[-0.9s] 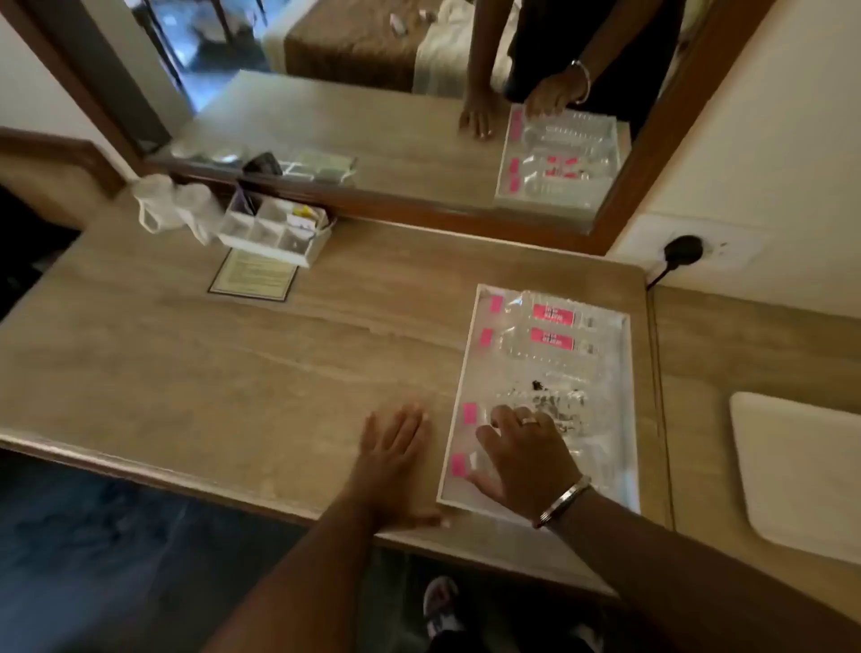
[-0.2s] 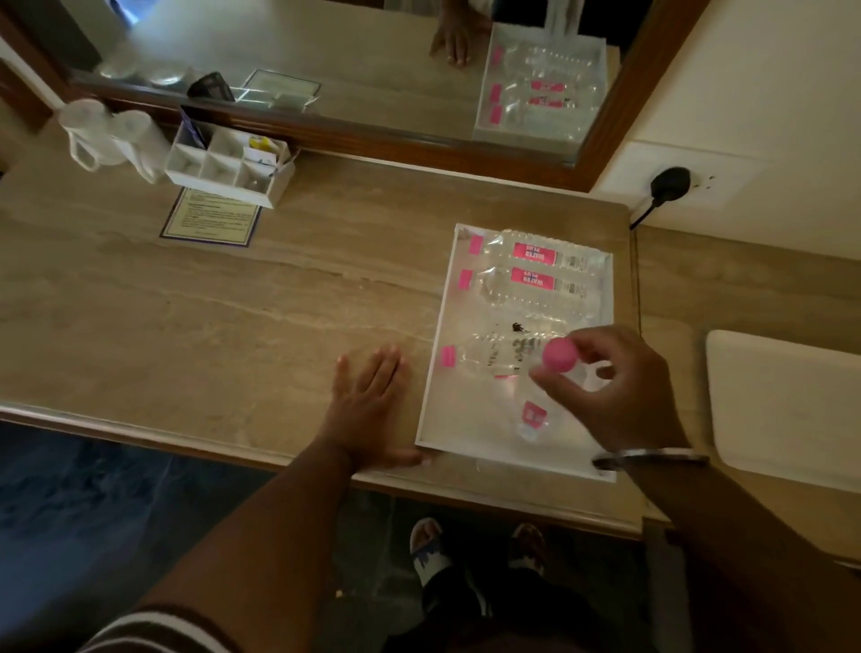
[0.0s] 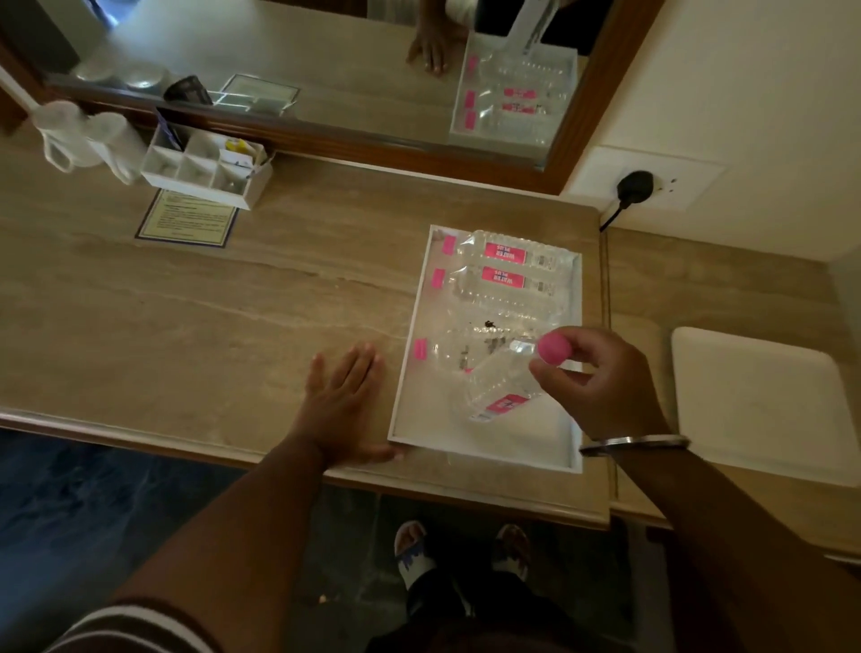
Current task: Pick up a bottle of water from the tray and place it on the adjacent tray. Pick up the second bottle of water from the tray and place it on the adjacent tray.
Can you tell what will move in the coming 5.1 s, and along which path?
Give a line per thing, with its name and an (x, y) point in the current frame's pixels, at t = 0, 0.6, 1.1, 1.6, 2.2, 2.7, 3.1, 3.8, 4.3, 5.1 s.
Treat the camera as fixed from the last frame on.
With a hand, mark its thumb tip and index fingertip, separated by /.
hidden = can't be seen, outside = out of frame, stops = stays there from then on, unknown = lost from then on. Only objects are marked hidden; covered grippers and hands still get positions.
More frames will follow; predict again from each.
clear water bottle with pink cap: (509, 381) (733, 381) (799, 374) (777, 361) (772, 365) stops
clear water bottle with pink cap: (468, 349) (468, 349) (468, 349) (468, 349) (468, 349) (468, 349) (468, 349) (497, 336) (479, 350) outside
left hand: (402, 449)/(373, 357) (563, 437)/(517, 325) (735, 472)/(662, 382) (717, 472)/(662, 388) (720, 476)/(661, 386) (578, 468)/(536, 370) (361, 463)/(333, 362) (373, 447)/(368, 355) (373, 450)/(369, 356) (598, 464)/(551, 360)
right hand: (529, 362)/(542, 341) (828, 381)/(848, 353) outside (858, 353)/outside outside (601, 442)/(600, 356) (421, 389)/(430, 318) (457, 335)/(487, 310) (489, 338)/(516, 326) outside

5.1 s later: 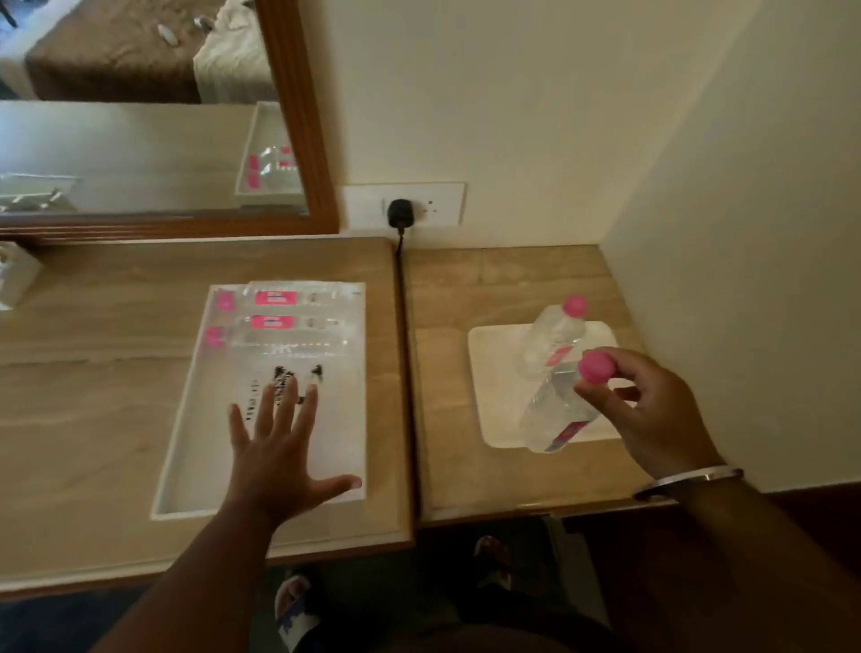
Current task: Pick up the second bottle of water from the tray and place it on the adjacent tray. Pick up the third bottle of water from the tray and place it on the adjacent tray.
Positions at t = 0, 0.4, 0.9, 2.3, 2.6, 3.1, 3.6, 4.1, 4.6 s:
clear water bottle with pink cap: (561, 407) (617, 355) (592, 333) (595, 342) stops
clear water bottle with pink cap: (277, 333) (277, 333) (277, 333) (277, 333) (282, 328) (256, 354) (277, 370) (461, 396) (608, 392)
left hand: (359, 485)/(316, 392) (526, 469)/(459, 400) (525, 468)/(465, 398) (168, 539)/(135, 445) (137, 531)/(117, 426) (141, 530)/(132, 428) (145, 531)/(135, 431) (361, 472)/(332, 377) (531, 475)/(457, 404)
right hand: (577, 382)/(582, 354) (629, 338)/(631, 314) (610, 314)/(617, 294) (234, 422)/(246, 349) (229, 379)/(218, 327) (194, 364)/(208, 347) (230, 334)/(273, 319) (446, 364)/(487, 345) (606, 388)/(630, 361)

